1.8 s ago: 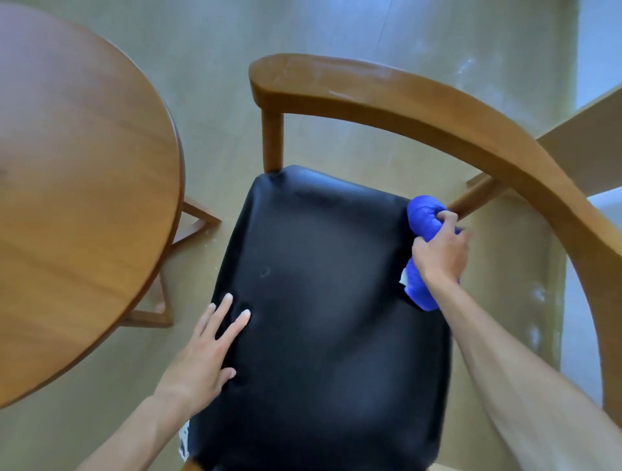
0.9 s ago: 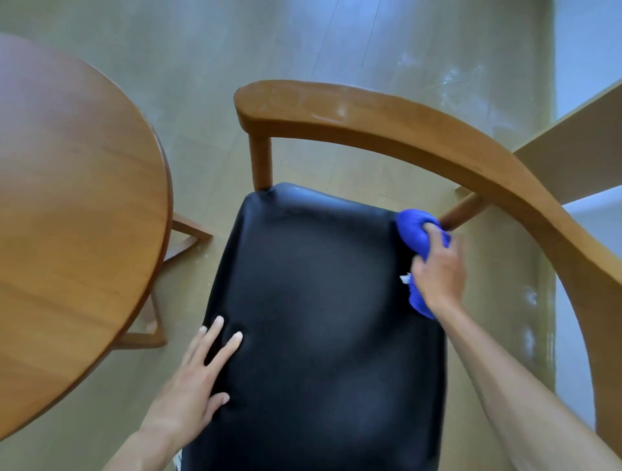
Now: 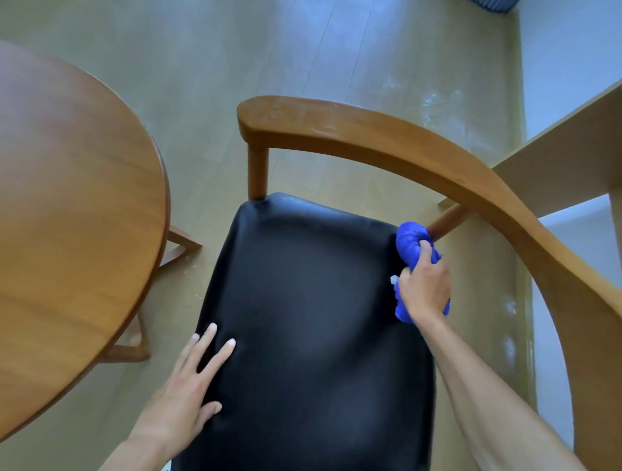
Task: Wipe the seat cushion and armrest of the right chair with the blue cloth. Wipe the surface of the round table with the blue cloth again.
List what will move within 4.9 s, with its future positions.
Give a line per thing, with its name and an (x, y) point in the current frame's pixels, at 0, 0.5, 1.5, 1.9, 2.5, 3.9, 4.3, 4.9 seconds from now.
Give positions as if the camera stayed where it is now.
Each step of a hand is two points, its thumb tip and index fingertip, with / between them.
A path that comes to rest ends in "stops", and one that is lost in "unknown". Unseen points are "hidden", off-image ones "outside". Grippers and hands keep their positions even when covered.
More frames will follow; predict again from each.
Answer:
blue cloth: (418, 268) (240, 365) (271, 465) (265, 458) (296, 469) hidden hidden hidden
left hand: (227, 392)/(225, 332) (174, 399)/(179, 342) outside/(262, 397) (222, 469)/(224, 404) outside/(244, 399) unknown
right hand: (411, 268)/(425, 241) (240, 388)/(221, 357) outside/(269, 423) outside/(285, 423) outside/(343, 440) unknown

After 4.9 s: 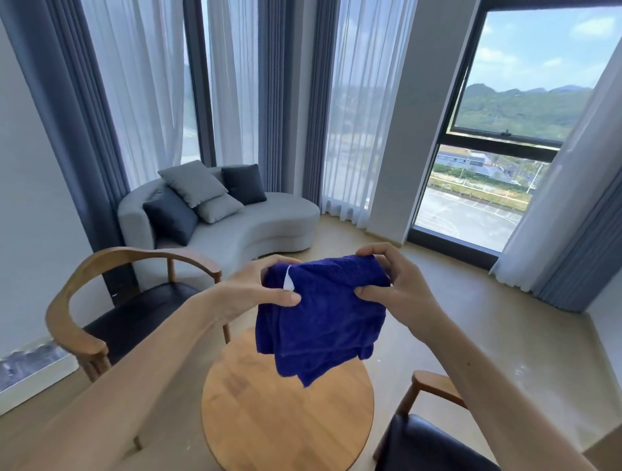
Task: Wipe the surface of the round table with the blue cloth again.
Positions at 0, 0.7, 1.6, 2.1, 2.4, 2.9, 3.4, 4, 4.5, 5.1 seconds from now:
blue cloth: (324, 316) (342, 335) (346, 344) (341, 350) (350, 348) (328, 337) (301, 334) (292, 388) (344, 366) (351, 369)
left hand: (300, 301)/(306, 268) (337, 291)/(336, 276) (313, 310)/(305, 321) (330, 320)/(330, 329) (343, 346)/(327, 311) (316, 313)/(314, 299) (290, 329)/(299, 321) (253, 375)/(259, 369) (275, 363)/(273, 360) (272, 361)/(268, 363)
right hand: (359, 291)/(357, 256) (342, 307)/(343, 274) (356, 299)/(356, 306) (334, 345)/(339, 318) (353, 327)/(344, 306) (323, 346)/(325, 311) (307, 345)/(309, 324) (281, 395)/(285, 379) (339, 357)/(354, 351) (345, 365)/(357, 357)

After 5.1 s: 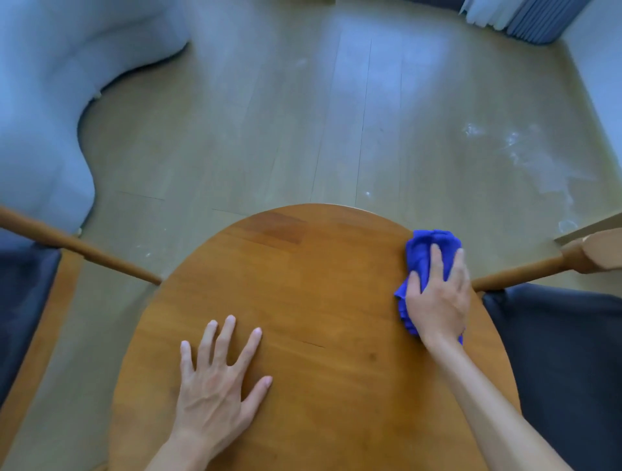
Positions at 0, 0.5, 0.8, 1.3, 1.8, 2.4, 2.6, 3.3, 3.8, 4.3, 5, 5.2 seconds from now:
blue cloth: (431, 282) (218, 258) (436, 296) (265, 303) (228, 326) (240, 339) (138, 378) (139, 399) (365, 465) outside outside outside
left hand: (267, 369)/(250, 350) (268, 365)/(250, 347) (270, 370)/(250, 348) (196, 348)/(186, 304) (268, 313)/(247, 268) (260, 329)/(261, 292) (156, 355)/(148, 319) (162, 377)/(152, 341) (397, 459)/(403, 410) (272, 461)/(252, 416) outside outside
right hand: (412, 278)/(431, 251) (213, 273)/(200, 244) (423, 295)/(439, 267) (242, 304)/(262, 269) (397, 326)/(406, 296) (405, 325)/(407, 296) (406, 326)/(410, 294) (416, 329)/(414, 297) (422, 376)/(427, 335) (418, 387)/(431, 345) (423, 387)/(432, 345) (424, 387)/(433, 346)

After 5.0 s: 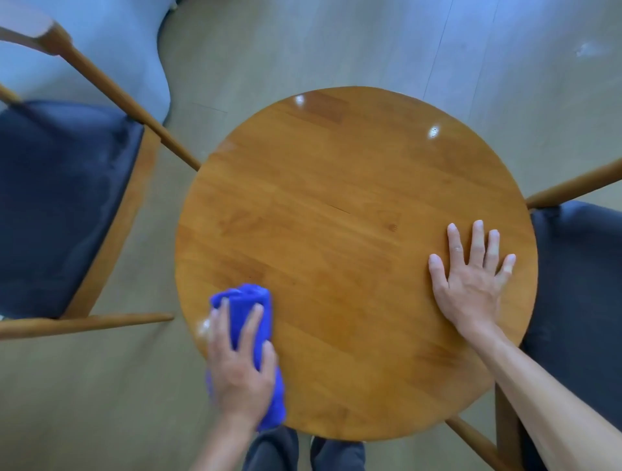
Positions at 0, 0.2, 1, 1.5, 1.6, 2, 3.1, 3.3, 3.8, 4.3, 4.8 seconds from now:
blue cloth: (244, 354) (404, 404) (408, 395) (319, 299) (368, 308) (328, 302) (446, 258) (337, 313) (365, 174) (448, 143) (202, 205)
left hand: (270, 342)/(260, 309) (434, 429)/(449, 390) (439, 407)/(456, 369) (343, 291)/(330, 262) (395, 292)/(388, 264) (272, 270)/(266, 241) (273, 269)/(265, 237) (271, 269)/(264, 238) (270, 271)/(263, 239) (272, 268)/(266, 242) (272, 284)/(268, 249)
right hand: (436, 257)/(456, 228) (438, 257)/(457, 230) (437, 257)/(456, 229) (441, 246)/(455, 224) (442, 245)/(455, 225) (297, 295)/(317, 258) (417, 243)/(445, 216) (316, 322)/(308, 284) (342, 164)/(373, 137) (430, 126)/(464, 100) (191, 217)/(176, 192)

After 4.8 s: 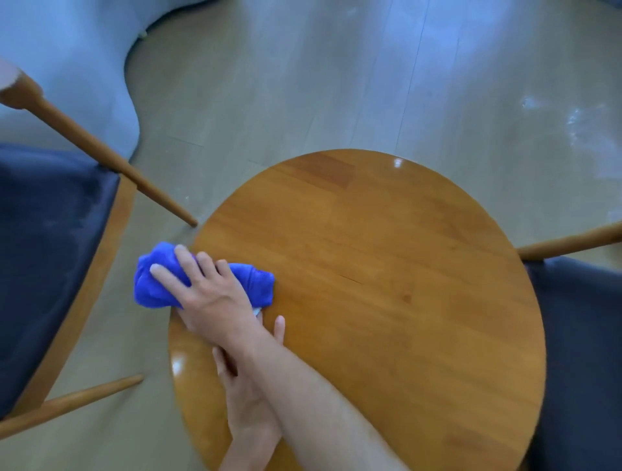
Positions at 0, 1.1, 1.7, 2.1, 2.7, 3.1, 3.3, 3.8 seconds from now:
blue cloth: (199, 282) outside (516, 377) hidden hidden hidden hidden outside
left hand: (283, 369)/(276, 327) (250, 343)/(252, 313) (338, 355)/(327, 314) unknown
right hand: (188, 297)/(169, 268) outside/(335, 443) (512, 347)/(537, 306) unknown

